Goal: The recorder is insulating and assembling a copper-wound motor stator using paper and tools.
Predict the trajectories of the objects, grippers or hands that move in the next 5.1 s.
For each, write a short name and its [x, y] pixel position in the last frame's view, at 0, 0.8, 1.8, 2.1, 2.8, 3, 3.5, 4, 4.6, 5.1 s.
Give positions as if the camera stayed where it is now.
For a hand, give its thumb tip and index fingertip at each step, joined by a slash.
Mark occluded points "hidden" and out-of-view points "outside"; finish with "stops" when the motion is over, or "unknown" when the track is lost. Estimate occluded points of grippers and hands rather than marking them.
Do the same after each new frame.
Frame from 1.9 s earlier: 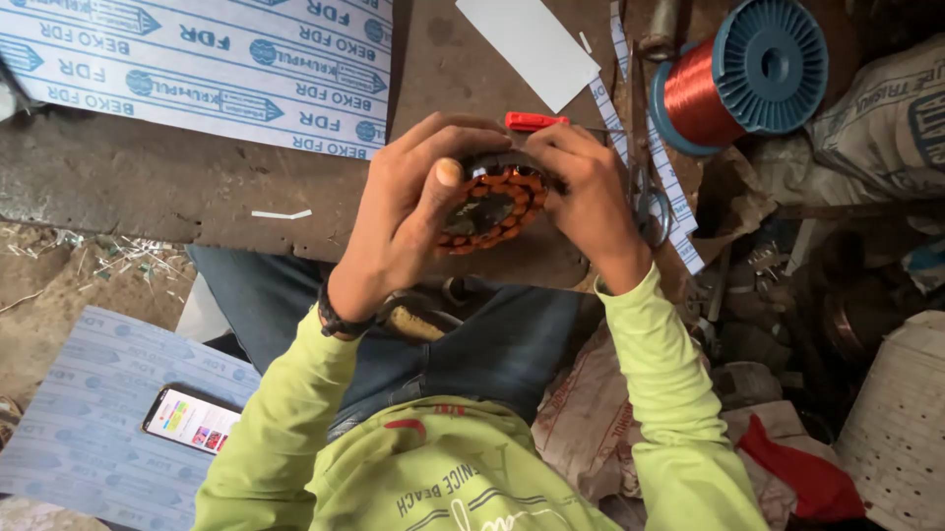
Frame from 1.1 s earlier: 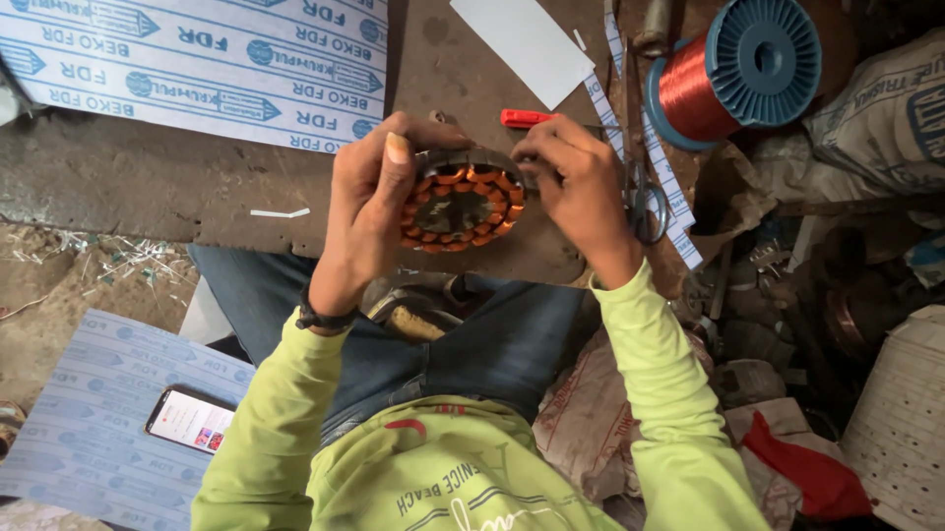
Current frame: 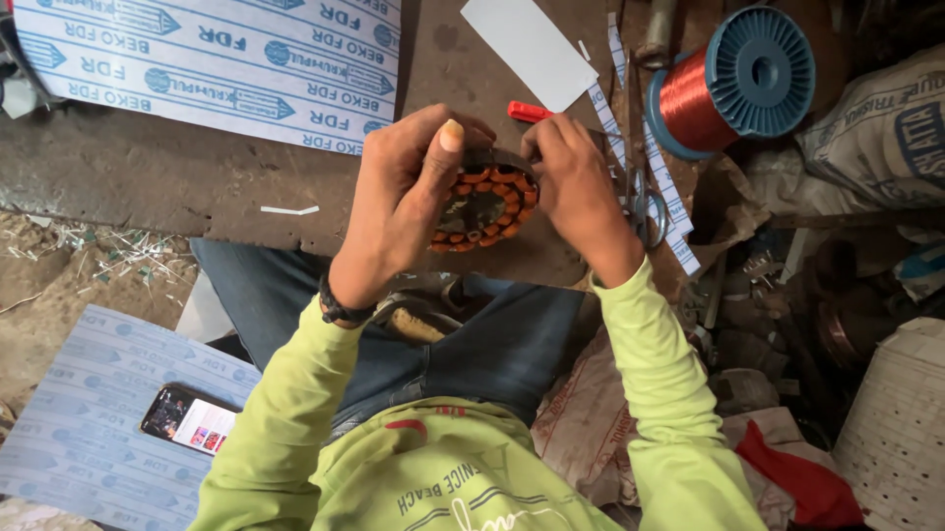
copper-wound motor stator: [478, 201] [485, 204] [488, 205] [483, 208] [489, 212] [492, 212] [501, 203] stops
small piece of insulation paper: hidden [532, 163] [540, 176] [535, 182] [530, 183] [523, 171] [559, 162] [554, 174] [546, 177] [542, 173]
left hand: [459, 124]/[481, 145] [516, 169]/[510, 158] [532, 184]/[530, 165] [528, 187]/[524, 171] [529, 193]/[520, 177] [527, 179]/[516, 172] [489, 100]/[518, 128] [496, 94]/[515, 131] [503, 97]/[511, 139] [513, 104]/[522, 140]
right hand: [541, 165]/[533, 147] [544, 166]/[540, 147] [541, 171]/[560, 160] [535, 177]/[551, 177] [513, 187]/[540, 172] [520, 174]/[529, 144] [564, 146]/[573, 140] [570, 161]/[570, 156] [576, 169]/[566, 164] [572, 163]/[558, 162]

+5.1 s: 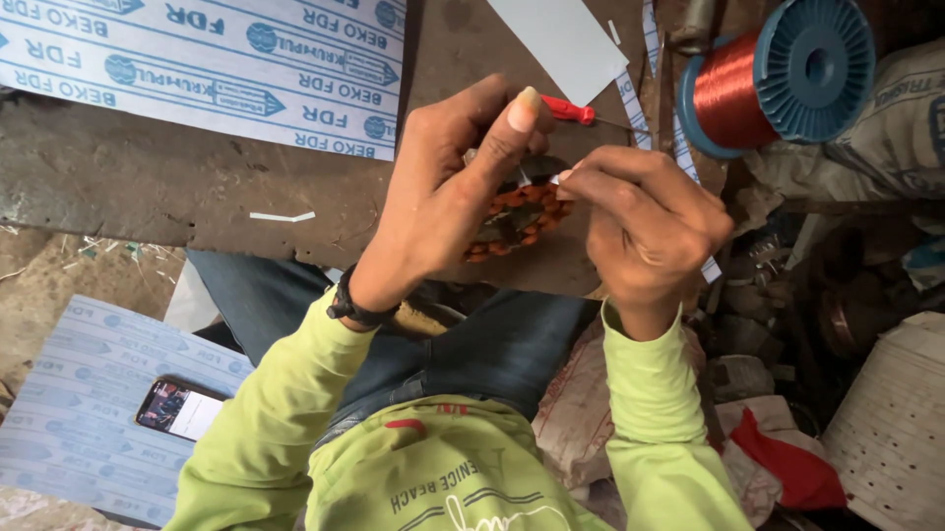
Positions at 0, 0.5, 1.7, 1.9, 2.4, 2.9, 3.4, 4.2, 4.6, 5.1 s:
copper-wound motor stator: [517, 212] [517, 214] [495, 191] [499, 189] [503, 213] [503, 219] [488, 262] [488, 268] stops
small piece of insulation paper: [558, 178] [557, 180] hidden hidden [527, 183] [527, 188] [523, 258] hidden hidden hidden
left hand: [533, 107]/[538, 141] [535, 108]/[545, 142] [521, 142]/[514, 135] [523, 137]/[520, 144] [513, 147]/[511, 141] [508, 166]/[510, 161] [503, 259]/[511, 226] [499, 272]/[506, 237] [502, 276]/[509, 244] [498, 268]/[503, 239]
right hand: [592, 167]/[577, 169] [597, 185]/[570, 173] [542, 168]/[535, 161] [564, 175]/[533, 163] [532, 173]/[541, 156] [532, 174]/[542, 164] [515, 246]/[529, 203] [501, 249]/[529, 219] [511, 242]/[538, 228] [502, 254]/[529, 220]

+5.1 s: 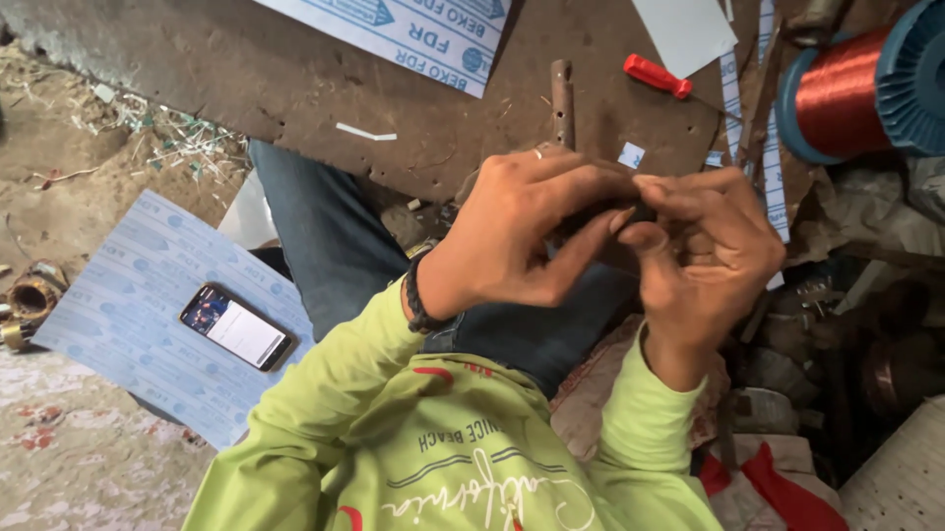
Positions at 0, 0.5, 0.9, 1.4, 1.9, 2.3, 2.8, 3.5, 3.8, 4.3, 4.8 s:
copper-wound motor stator: [594, 227] [594, 224] [601, 231] [619, 226] [625, 221] [627, 223] [608, 210] [600, 163] [587, 163] [581, 176] [581, 170]
left hand: [609, 226]/[627, 195] [595, 239]/[627, 187] [607, 260]/[625, 204] [611, 267]/[624, 213] [617, 272]/[626, 218] [618, 273]/[629, 220] [614, 241]/[628, 181] [569, 99]/[574, 65] [382, 204]/[368, 174] [230, 307]/[210, 301] [192, 318]/[161, 319]
right hand: [618, 213]/[648, 187] [613, 225]/[646, 190] [616, 256]/[655, 206] [625, 270]/[653, 220] [615, 265]/[635, 237] [617, 267]/[635, 237] [687, 178]/[699, 149] [605, 133]/[621, 93] [628, 133]/[639, 95] [609, 152]/[620, 115] [623, 141]/[628, 110]

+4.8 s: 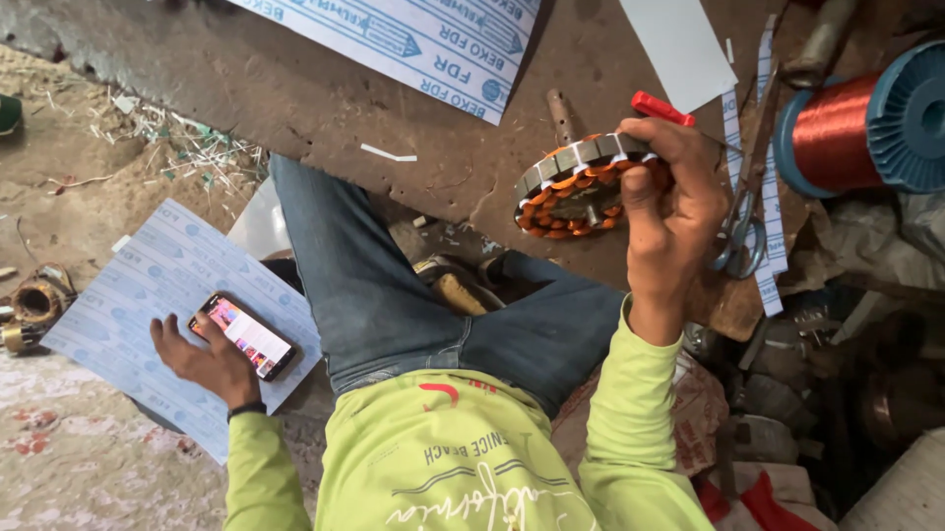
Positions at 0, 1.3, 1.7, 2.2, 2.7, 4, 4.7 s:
copper-wound motor stator: [585, 187] [622, 175] [622, 177] [620, 176] [620, 176] [624, 179] [610, 206]
red-handled screwdriver: hidden [794, 142] [770, 283] [763, 279] [751, 277] [757, 260] [705, 348]
left hand: [198, 319]/[168, 319] [647, 165]/[650, 130] [632, 188]/[658, 128] [629, 183]/[656, 124] [627, 183]/[659, 124] [636, 187]/[660, 128] [614, 220]/[643, 167]
right hand: [625, 162]/[630, 133] [785, 136]/[806, 126] [773, 281]/[837, 289] [771, 279]/[833, 284] [759, 284]/[815, 289] [742, 268]/[777, 257] [683, 376]/[731, 362]

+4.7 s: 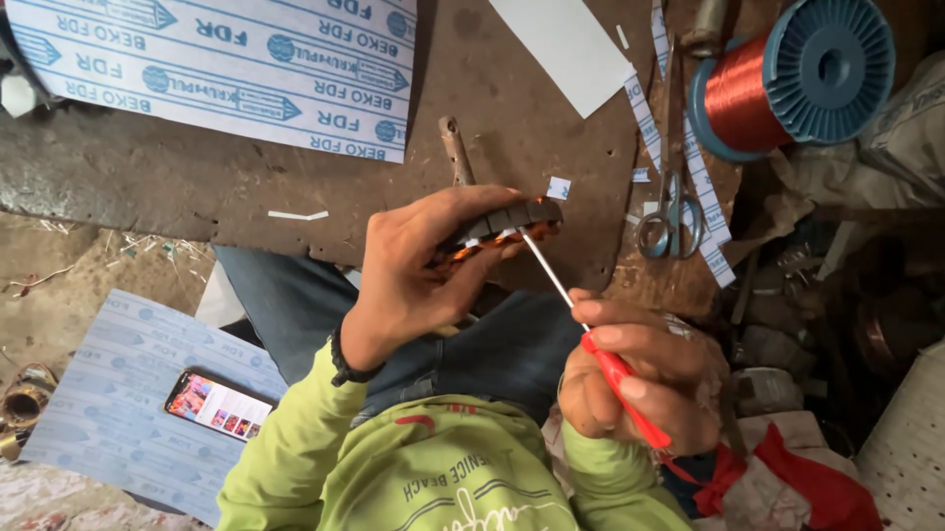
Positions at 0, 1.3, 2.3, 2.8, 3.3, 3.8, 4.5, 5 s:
copper-wound motor stator: [495, 236] [490, 266] [506, 273] [477, 220] [486, 216] [490, 212] [494, 209] [489, 198]
red-handled screwdriver: [608, 363] [534, 374] [618, 378] [712, 219] [714, 137] [672, 107] [648, 116] [655, 222]
left hand: [506, 246]/[511, 194] [507, 286]/[505, 215] [512, 297]/[501, 260] [495, 221]/[490, 147] [507, 225]/[498, 159] [516, 223]/[508, 154] [518, 218]/[511, 152] [510, 214]/[509, 145]
right hand: [596, 394]/[637, 370] [510, 406]/[527, 419] [591, 429]/[613, 409] [750, 244]/[738, 212] [764, 155]/[715, 137] [738, 126]/[678, 110] [696, 115]/[640, 128] [714, 250]/[663, 221]

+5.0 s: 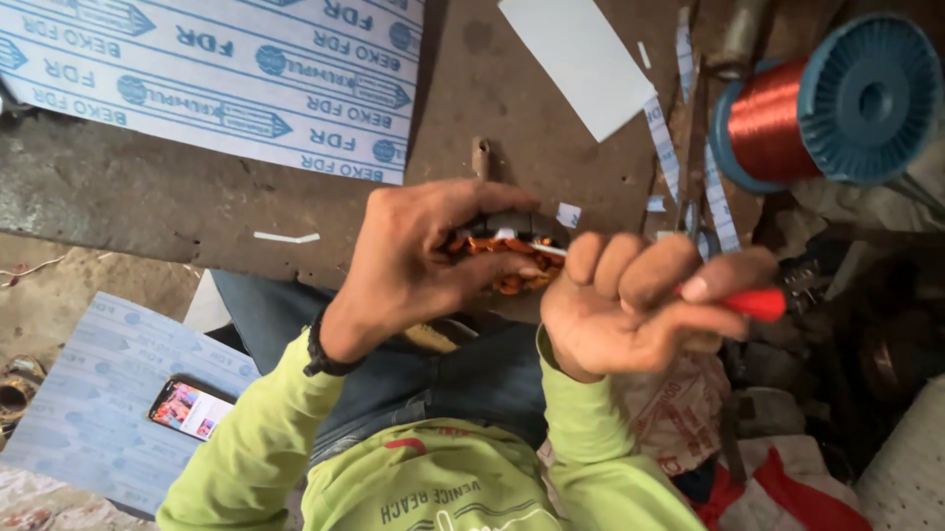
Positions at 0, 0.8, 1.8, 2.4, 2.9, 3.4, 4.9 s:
copper-wound motor stator: [502, 248] [537, 248] [537, 250] [530, 235] [532, 233] [528, 249] [527, 247]
red-handled screwdriver: [679, 286] [757, 201] [718, 186] [739, 210] [737, 242] [794, 233] [750, 350]
left hand: [524, 265]/[526, 196] [548, 259]/[547, 191] [551, 268]/[571, 201] [555, 258]/[569, 186] [556, 252]/[572, 182] [546, 262]/[558, 192] [544, 261]/[558, 194]
right hand: [742, 323]/[687, 285] [904, 208]/[853, 200] [847, 175]/[769, 197] [863, 238]/[742, 229] [845, 289]/[720, 257] outside/[827, 259] [873, 481]/[790, 385]

